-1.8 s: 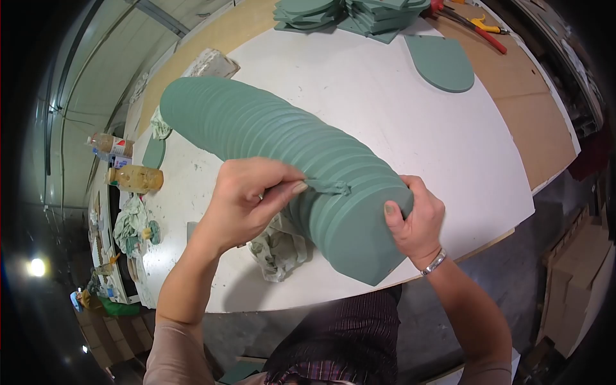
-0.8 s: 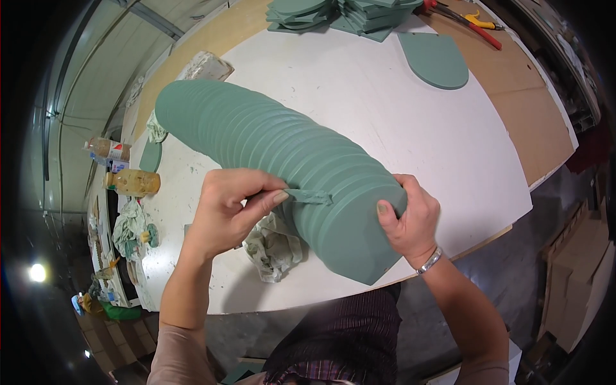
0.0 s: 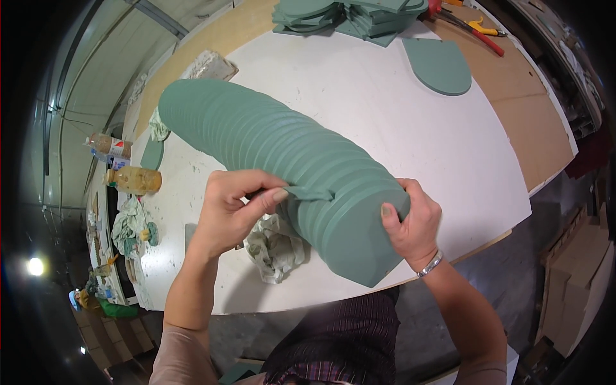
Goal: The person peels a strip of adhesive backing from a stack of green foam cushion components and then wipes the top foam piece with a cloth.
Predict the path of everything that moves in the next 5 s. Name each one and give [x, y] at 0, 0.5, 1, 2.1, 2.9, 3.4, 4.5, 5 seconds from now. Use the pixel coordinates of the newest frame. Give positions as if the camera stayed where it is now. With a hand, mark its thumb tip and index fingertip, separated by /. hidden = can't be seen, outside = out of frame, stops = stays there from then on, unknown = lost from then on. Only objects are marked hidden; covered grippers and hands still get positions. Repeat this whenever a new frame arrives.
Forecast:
long stack of green rounded pieces: [286, 152] [291, 149] [292, 158] [289, 161] [290, 162] [291, 163] [279, 145] [276, 143]
small green-coated scraper strip: [307, 193] [325, 154] [329, 148] [340, 151] [346, 149] [345, 151] [315, 159] [324, 165]
left hand: [287, 195]/[285, 194] [302, 151]/[297, 154] [306, 144]/[300, 142] [306, 143]/[333, 138] [314, 142]/[341, 134] [314, 146]/[336, 135] [295, 164]/[296, 160] [300, 174]/[297, 168]

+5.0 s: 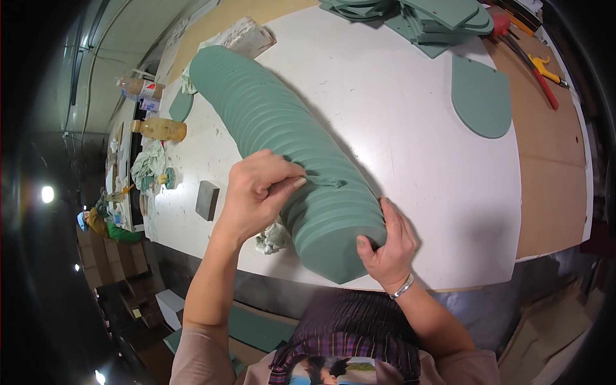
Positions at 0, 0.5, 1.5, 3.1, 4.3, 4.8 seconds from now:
small green-coated scraper strip: [321, 180] [323, 198] [331, 196] [331, 181] [323, 191] [317, 195]
left hand: [298, 183]/[297, 177] [305, 197]/[299, 190] [306, 195]/[331, 184] [306, 189]/[324, 170] [292, 194]/[308, 180] [291, 202]/[306, 186]

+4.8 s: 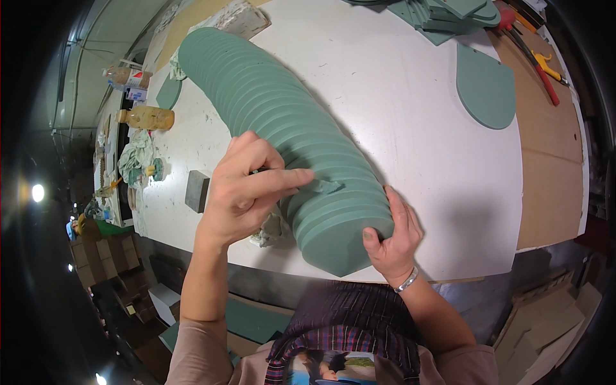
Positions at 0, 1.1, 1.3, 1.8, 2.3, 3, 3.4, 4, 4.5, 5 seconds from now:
small green-coated scraper strip: [322, 185] [323, 207] [327, 206] [329, 205] [306, 211] [312, 210] [323, 206] [331, 208] [335, 206] [320, 204]
left hand: [292, 193]/[310, 176] [292, 214]/[312, 196] [294, 213]/[316, 197] [294, 211]/[315, 197] [284, 221]/[292, 204] [287, 219]/[295, 204] [296, 216]/[305, 197] [304, 217]/[313, 202] [310, 219]/[320, 202] [297, 218]/[302, 199]

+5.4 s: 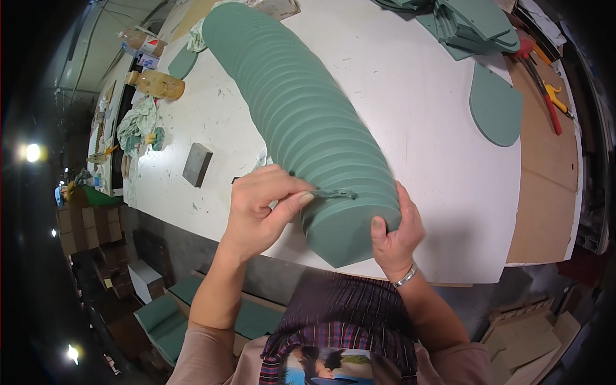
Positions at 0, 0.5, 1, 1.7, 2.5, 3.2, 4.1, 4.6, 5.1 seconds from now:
small green-coated scraper strip: [329, 193] [332, 191] [352, 185] [336, 190] [310, 196] [317, 192] [339, 169] [352, 166] [280, 158]
left hand: [310, 196]/[308, 189] [312, 191]/[310, 186] [333, 190]/[330, 183] [316, 188]/[312, 184] [293, 191]/[291, 187] [300, 188]/[299, 186] [320, 167]/[317, 164] [328, 155]/[330, 153] [264, 167]/[266, 160]

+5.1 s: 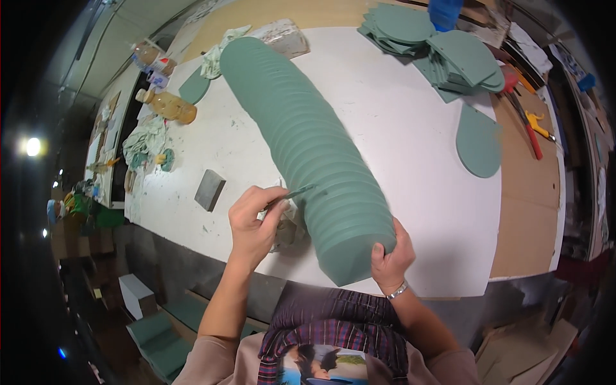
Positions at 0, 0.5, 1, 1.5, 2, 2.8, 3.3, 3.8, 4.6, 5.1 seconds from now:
small green-coated scraper strip: [297, 192] [295, 173] [285, 161] [289, 160] [291, 155] [309, 173] [336, 168] [337, 170] [312, 173] [243, 190]
left hand: [284, 198]/[286, 192] [280, 176]/[278, 178] [274, 165]/[270, 167] [279, 162]/[275, 165] [280, 159]/[277, 160] [297, 172]/[291, 173] [323, 169]/[315, 164] [323, 169]/[316, 165] [298, 173]/[292, 175] [237, 195]/[240, 200]

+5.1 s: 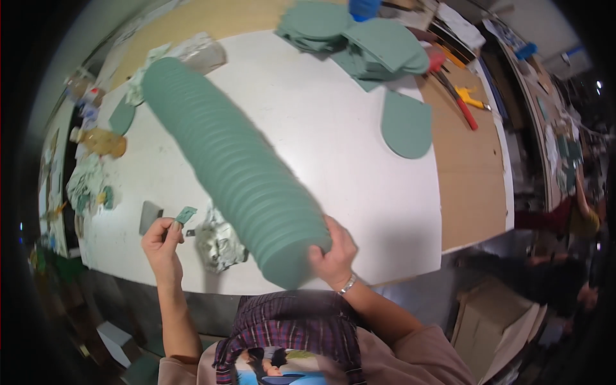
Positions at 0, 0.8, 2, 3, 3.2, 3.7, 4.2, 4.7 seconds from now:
long stack of green rounded pieces: [231, 162] [256, 134] [244, 156] stops
small green-coated scraper strip: [185, 216] [120, 204] hidden hidden hidden hidden hidden hidden
crumpled stained white cloth: [220, 243] [220, 243] [288, 185] [287, 192] [275, 195] [270, 199] [251, 215] [268, 204]
left hand: [181, 222]/[184, 226] [120, 211]/[119, 209] [282, 198]/[295, 195] [272, 218]/[288, 198] [270, 227]/[285, 210] [273, 226]/[293, 210] [229, 219]/[248, 210] [278, 221]/[292, 209]
right hand: [315, 242]/[333, 218] [349, 230]/[357, 212] [308, 217]/[329, 202] stops

